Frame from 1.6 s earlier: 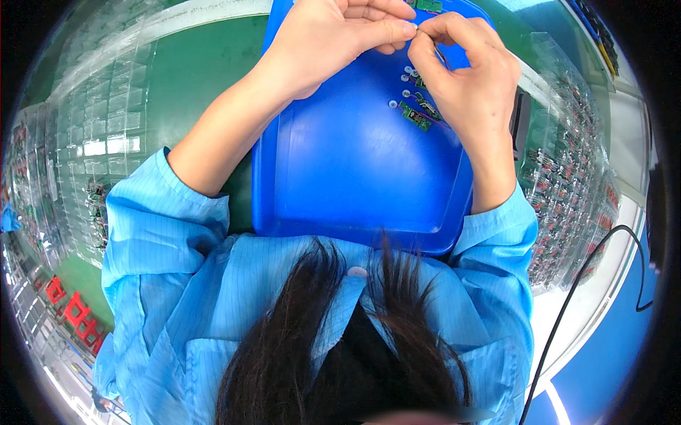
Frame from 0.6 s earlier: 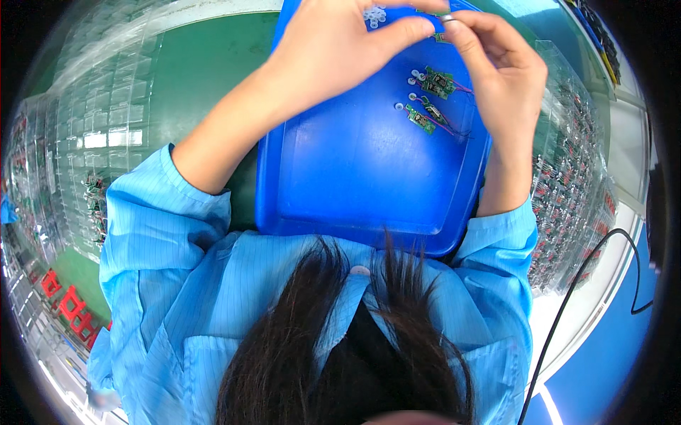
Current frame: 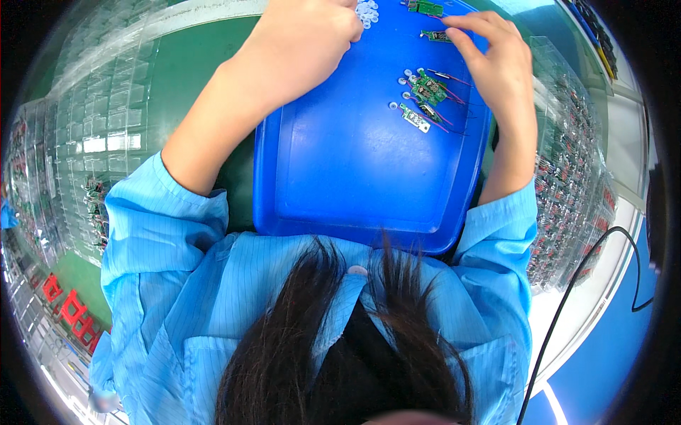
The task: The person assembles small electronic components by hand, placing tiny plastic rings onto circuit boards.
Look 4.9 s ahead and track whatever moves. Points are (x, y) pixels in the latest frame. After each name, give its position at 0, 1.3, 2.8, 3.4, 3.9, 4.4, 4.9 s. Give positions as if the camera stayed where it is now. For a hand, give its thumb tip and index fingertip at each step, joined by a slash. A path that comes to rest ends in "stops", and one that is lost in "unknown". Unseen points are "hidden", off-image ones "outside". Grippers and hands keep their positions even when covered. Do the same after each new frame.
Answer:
small green circuit board with wires: (437, 36) (441, 50) (440, 41) (440, 61) (440, 74) (442, 81) (437, 70)
tiny white plastic ring: hidden hidden (407, 21) (407, 29) (393, 54) (428, 63) hidden
left hand: (349, 44)/(347, 41) (391, 43)/(398, 38) (392, 31)/(395, 24) (398, 37)/(401, 30) (398, 64)/(400, 51) (379, 55)/(391, 26) (368, 13)/(365, 8)
right hand: (452, 29)/(451, 18) (410, 43)/(412, 42) (414, 33)/(430, 33) (416, 34)/(420, 22) (410, 61)/(407, 45) (437, 65)/(443, 59) (417, 11)/outside

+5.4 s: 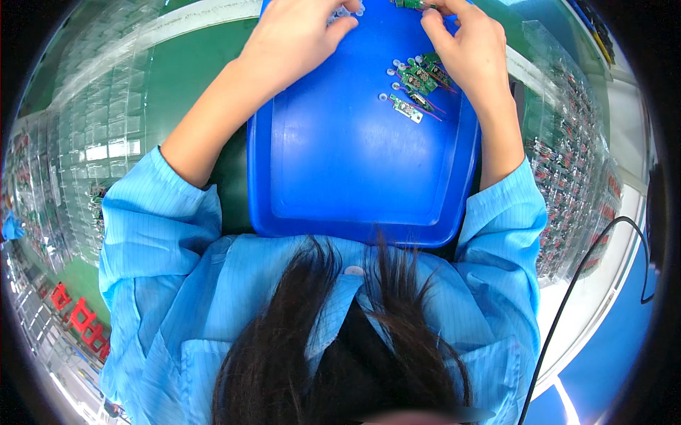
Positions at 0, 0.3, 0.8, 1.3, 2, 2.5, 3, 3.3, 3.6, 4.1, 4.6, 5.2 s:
small green circuit board with wires: (412, 5) (415, 8) hidden hidden (441, 35) (447, 77) (442, 76) (441, 68) (440, 60) (437, 45) (448, 48) (442, 46)
tiny white plastic ring: hidden hidden hidden hidden hidden hidden (396, 13) (401, 15) (403, 17) (399, 21) (397, 18) (411, 22)
left hand: (351, 20)/(349, 11) (361, 5)/outside (360, 16)/(358, 13) (370, 5)/outside (392, 26)/(396, 28) (397, 33)/(397, 25) (405, 28)/(425, 8) (380, 25)/(388, 18) (381, 25)/(389, 15) (389, 32)/(398, 20) (381, 26)/(390, 15) (400, 27)/(409, 14)
right hand: (431, 16)/(429, 9) (421, 21)/(421, 18) (415, 27)/(414, 23) (419, 26)/(421, 28) (413, 26)/(415, 19) (422, 35)/(416, 35) (413, 30)/(419, 34) (421, 27)/(427, 26) (416, 29)/(424, 30) (415, 33)/(423, 33) (417, 31)/(423, 30) (422, 26)/(421, 23)

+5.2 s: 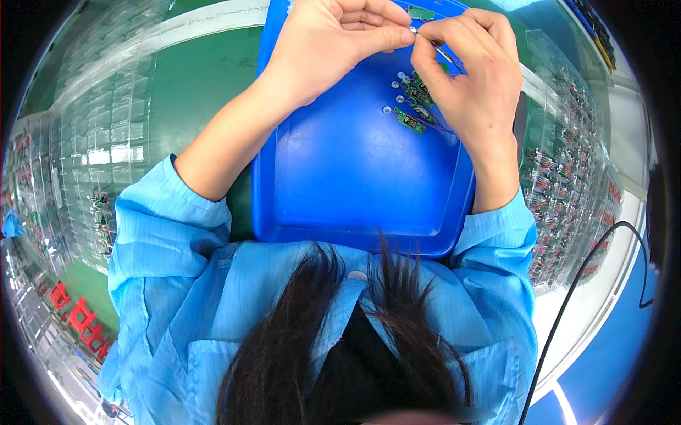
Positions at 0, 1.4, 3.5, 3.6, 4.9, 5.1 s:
small green circuit board with wires: (444, 54) (437, 82) hidden hidden hidden hidden
small green circuit board with wires: hidden (411, 14) (443, 88) stops
tiny white plastic ring: (413, 31) (417, 68) hidden hidden hidden hidden
left hand: (401, 36)/(411, 22) (387, 15)/outside (375, 25)/(377, 27) (377, 26)/(378, 29) (387, 22)/(399, 17) (389, 19)/(403, 16)
right hand: (424, 34)/(422, 32) (428, 30)/(433, 23) (413, 32)/(416, 28) (415, 31)/(418, 25) (421, 33)/(424, 39) (422, 31)/(426, 35)

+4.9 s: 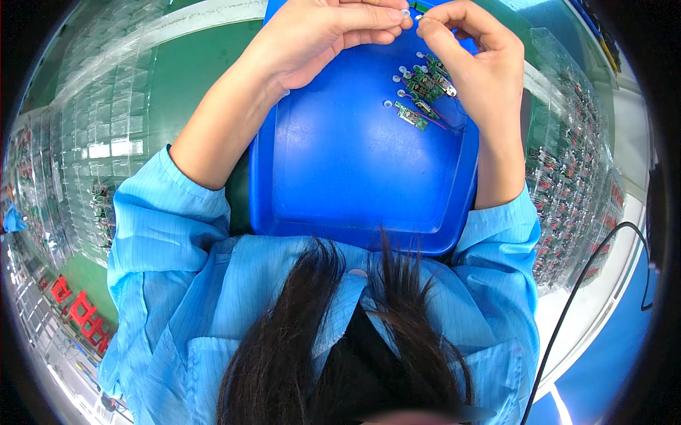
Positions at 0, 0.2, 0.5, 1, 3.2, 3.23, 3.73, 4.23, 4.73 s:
small green circuit board with wires: (446, 85) (447, 85) (449, 72) (451, 51) hidden hidden hidden hidden hidden
small green circuit board with wires: hidden hidden hidden hidden (434, 11) (434, 10) (430, 27) (449, 46) (447, 83)
left hand: (390, 16)/(403, 12) (392, 13)/(406, 11) (396, 22)/(410, 17) (402, 23)/(410, 14) (371, 34)/(363, 35) (374, 32)/(367, 33) (371, 23)/(380, 30) (404, 35)/(408, 28) (371, 8)/(389, 8)
right hand: (425, 28)/(428, 35) (426, 26)/(429, 30) (426, 26)/(430, 29) (425, 25)/(428, 23) (423, 12)/(426, 3) (423, 12)/(427, 3) (408, 22)/(407, 8) (419, 28)/(429, 30) (419, 26)/(420, 32)

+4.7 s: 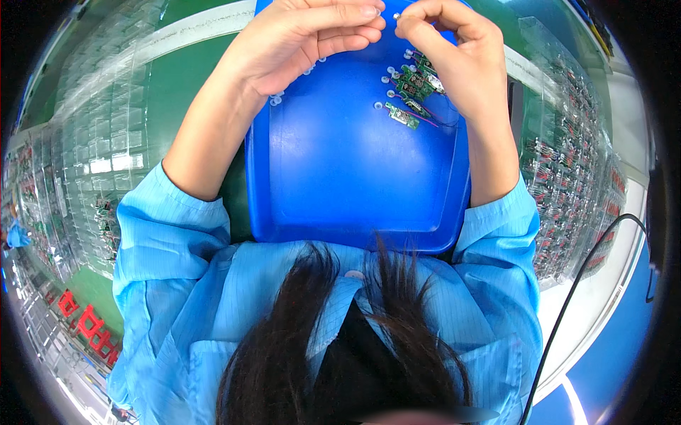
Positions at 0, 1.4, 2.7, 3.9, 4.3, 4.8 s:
bunch of green circuit boards with rings: (412, 92) (412, 92) (412, 92) (416, 131) (402, 124) (93, 174)
small green circuit board with wires: (433, 81) (431, 79) (438, 63) hidden hidden hidden
left hand: (353, 12)/(370, 10) (381, 28)/(388, 21) (384, 100)/(418, 20) (400, 119)/(402, 106) (391, 126)/(387, 112) (93, 178)/(94, 165)
right hand: (401, 26)/(402, 31) (401, 29)/(401, 18) (429, 60)/(430, 34) (463, 33)/(460, 29) (433, 41)/(435, 39) (449, 58)/(454, 57)

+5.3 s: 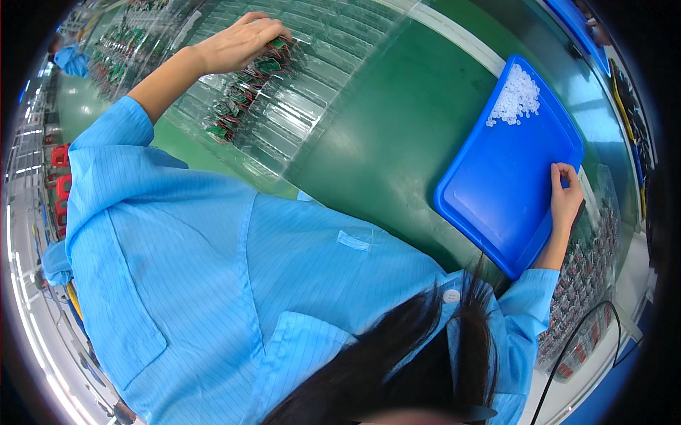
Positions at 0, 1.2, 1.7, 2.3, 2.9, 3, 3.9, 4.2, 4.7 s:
bunch of green circuit boards with rings: (279, 45) (250, 56) hidden hidden hidden hidden hidden hidden hidden
bunch of green circuit boards with wires: hidden hidden hidden hidden hidden hidden (576, 176) (559, 125) (538, 153)
left hand: (268, 45)/(287, 37) (244, 43)/(251, 36) (224, 33)/(236, 12) (527, 180)/(536, 183) (522, 202)/(528, 203) (522, 201)/(528, 202) (568, 183)/(565, 167) (551, 127)/(541, 115) (533, 154)/(524, 150)
right hand: (554, 164)/(556, 167) (548, 320)/(551, 319) (570, 251)/(574, 243) (571, 255)/(576, 241) (571, 260)/(573, 250) (570, 258)/(573, 249) (582, 188)/(586, 173) (560, 131)/(566, 130) (544, 159)/(541, 153)

